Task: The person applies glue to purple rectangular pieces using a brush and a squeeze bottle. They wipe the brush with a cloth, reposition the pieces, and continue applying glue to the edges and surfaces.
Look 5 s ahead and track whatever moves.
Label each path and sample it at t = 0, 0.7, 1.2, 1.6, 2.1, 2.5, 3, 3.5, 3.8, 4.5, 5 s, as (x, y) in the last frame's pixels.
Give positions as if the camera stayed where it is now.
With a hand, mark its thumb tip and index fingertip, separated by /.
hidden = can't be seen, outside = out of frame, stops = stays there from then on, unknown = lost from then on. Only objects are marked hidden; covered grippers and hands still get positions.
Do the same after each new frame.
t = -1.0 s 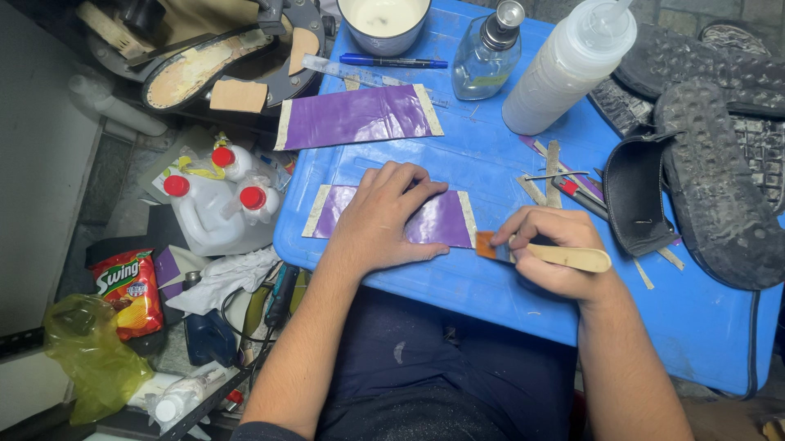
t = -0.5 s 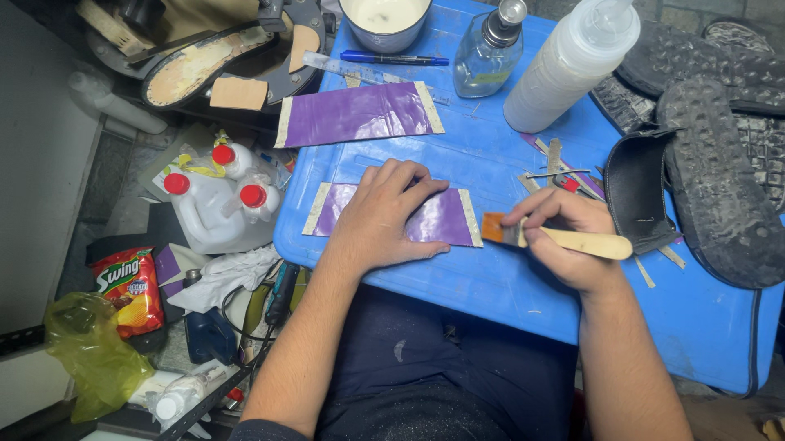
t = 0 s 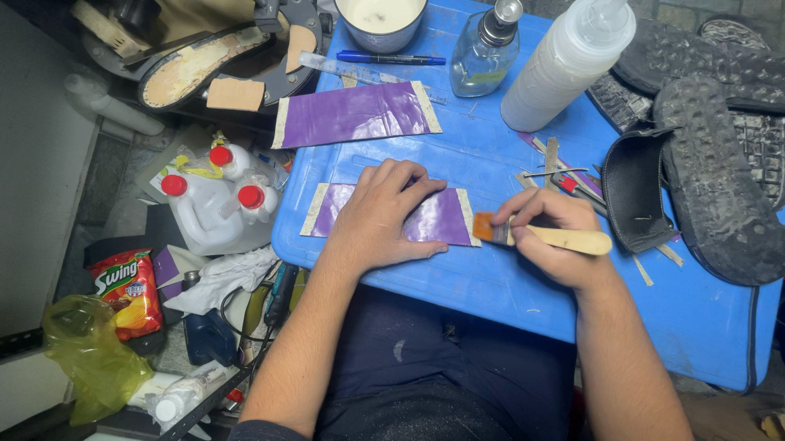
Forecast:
wooden-handled glue brush: (542, 236) (537, 204) (547, 198) (527, 187) (518, 194) (532, 192) (541, 186) (541, 221) (545, 221) (556, 202) (539, 192)
purple rectangular strap piece: (390, 214) (390, 214) (390, 214) (390, 214) (390, 214) (390, 214) (390, 214) (390, 214) (390, 214) (330, 204) (200, 63)
left hand: (441, 255)/(444, 184) (440, 253)/(443, 184) (440, 255)/(441, 183) (441, 252)/(444, 183) (439, 254)/(440, 185) (440, 251)/(440, 183) (438, 251)/(441, 182) (440, 251)/(443, 182) (441, 253)/(444, 183) (382, 234)/(373, 162) (238, 76)/(195, 42)
right hand: (523, 237)/(527, 232) (508, 199)/(537, 172) (516, 191)/(544, 173) (502, 184)/(529, 166) (490, 190)/(513, 176) (501, 188)/(523, 174) (508, 182)/(546, 154) (516, 219)/(548, 181) (517, 217)/(551, 181) (581, 199)/(574, 183) (560, 187)/(577, 183)

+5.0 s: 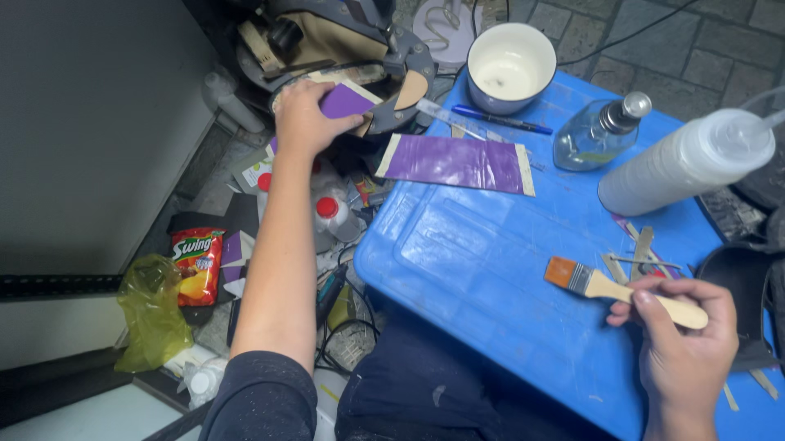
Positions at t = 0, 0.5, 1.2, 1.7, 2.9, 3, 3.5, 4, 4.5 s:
wooden-handled glue brush: (623, 293) (615, 314) (600, 322) (585, 289) (587, 315) (586, 319) (580, 322) (592, 308) (591, 298)
purple rectangular strap piece: (329, 103) (322, 76) (335, 67) (344, 60) stops
purple rectangular strap piece: (456, 164) (456, 164) (456, 164) (458, 155) (296, 42) (309, 33) (317, 31) (329, 43) (329, 43)
left hand: (358, 121)/(332, 87) (365, 66)/(339, 49) (362, 50)/(345, 41) (443, 176)/(444, 120) (306, 61)/(275, 44) (321, 49)/(290, 31) (329, 50)/(297, 25) (290, 74)/(285, 78) (440, 289)/(449, 287)
right hand: (648, 294)/(667, 295) (651, 308)/(657, 298) (641, 316)/(642, 303) (620, 291)/(621, 281) (621, 306)/(633, 306) (609, 310)/(612, 314) (620, 314)/(614, 313) (631, 322)/(641, 312) (607, 345)/(609, 329)

